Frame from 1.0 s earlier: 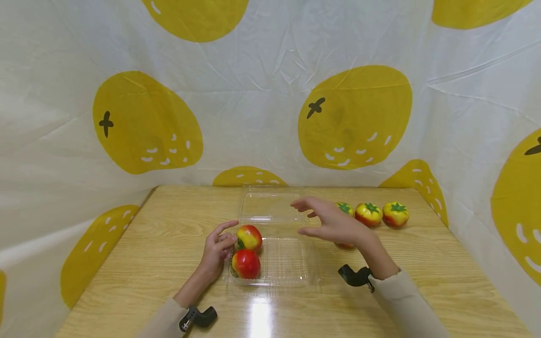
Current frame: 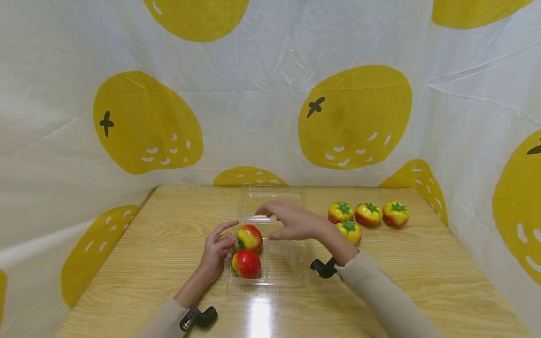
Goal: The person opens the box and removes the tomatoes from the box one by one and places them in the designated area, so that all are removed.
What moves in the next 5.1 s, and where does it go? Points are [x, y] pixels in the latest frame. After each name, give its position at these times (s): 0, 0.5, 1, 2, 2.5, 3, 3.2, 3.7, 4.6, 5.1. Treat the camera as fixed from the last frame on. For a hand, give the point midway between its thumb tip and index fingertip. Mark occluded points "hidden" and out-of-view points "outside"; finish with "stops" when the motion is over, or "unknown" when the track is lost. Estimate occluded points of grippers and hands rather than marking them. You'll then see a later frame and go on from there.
red and yellow tomato: [249, 238] [249, 238] [248, 238] [249, 238] [250, 233] [250, 228] [251, 228] [253, 224] [261, 222] [268, 221]
right hand: [267, 227] [259, 234] [253, 237] [254, 240] [254, 236] [254, 231] [255, 230] [256, 227] [263, 224] [270, 224]

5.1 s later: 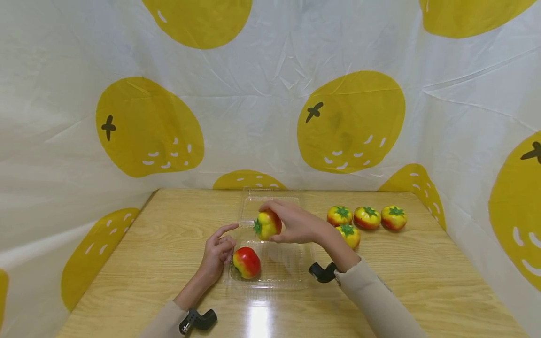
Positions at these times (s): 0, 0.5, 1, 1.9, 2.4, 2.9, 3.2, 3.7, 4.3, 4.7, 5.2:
red and yellow tomato: [267, 224] [271, 224] [276, 224] [288, 221] [292, 223] [297, 224] [299, 225] [302, 224] [307, 222] [310, 221] [315, 219]
right hand: [270, 227] [274, 226] [279, 226] [291, 222] [296, 222] [300, 224] [302, 226] [306, 226] [311, 224] [315, 222] [320, 220]

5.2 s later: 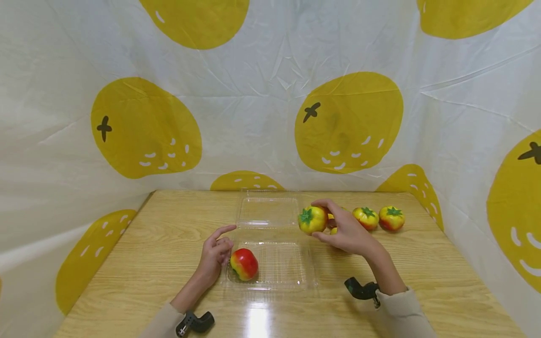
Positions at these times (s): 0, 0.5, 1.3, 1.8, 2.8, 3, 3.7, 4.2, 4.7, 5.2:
red and yellow tomato: [313, 220] [318, 218] [327, 213] [335, 210] [351, 208] [354, 208] [363, 211] [368, 212] [373, 215] [376, 218]
right hand: [318, 221] [323, 219] [330, 213] [340, 211] [356, 208] [358, 208] [369, 210] [374, 212] [380, 212] [382, 216]

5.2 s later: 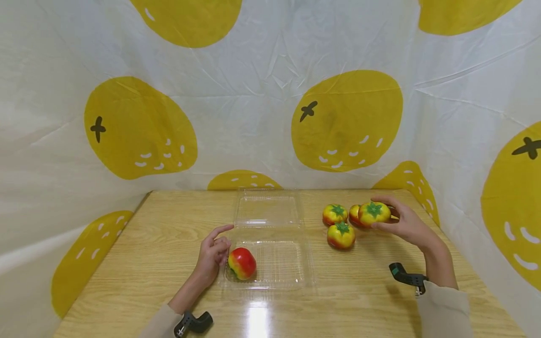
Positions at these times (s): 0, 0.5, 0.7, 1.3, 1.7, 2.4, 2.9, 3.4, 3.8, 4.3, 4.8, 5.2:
red and yellow tomato: [374, 215] [374, 219] [373, 221] [373, 227] [372, 229] [371, 233] stops
right hand: [379, 213] [381, 218] [381, 221] [380, 227] [379, 229] stops

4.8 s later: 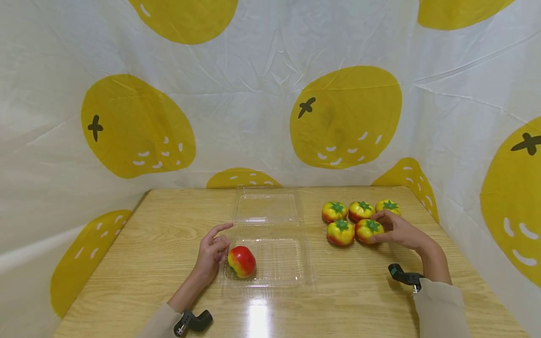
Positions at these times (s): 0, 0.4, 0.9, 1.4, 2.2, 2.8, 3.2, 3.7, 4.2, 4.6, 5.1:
right hand: [378, 230] [377, 230] [377, 230] [379, 228] [380, 214] [368, 207] [355, 207] [337, 210] [316, 215] [294, 220] [268, 231]

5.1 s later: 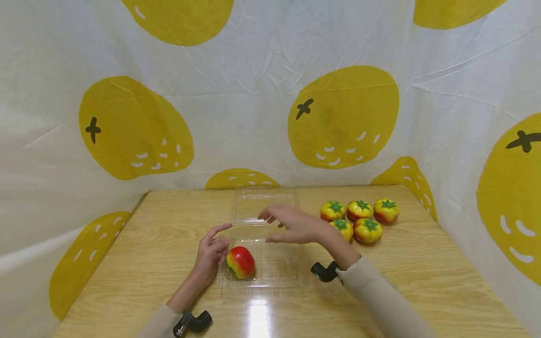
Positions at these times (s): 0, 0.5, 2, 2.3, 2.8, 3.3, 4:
red and yellow tomato: [240, 262] [240, 262] [241, 264] [242, 264] [242, 264] [243, 261] [249, 250]
right hand: [267, 231] [252, 247] [246, 261] [245, 262] [244, 267] [245, 264] [251, 253]

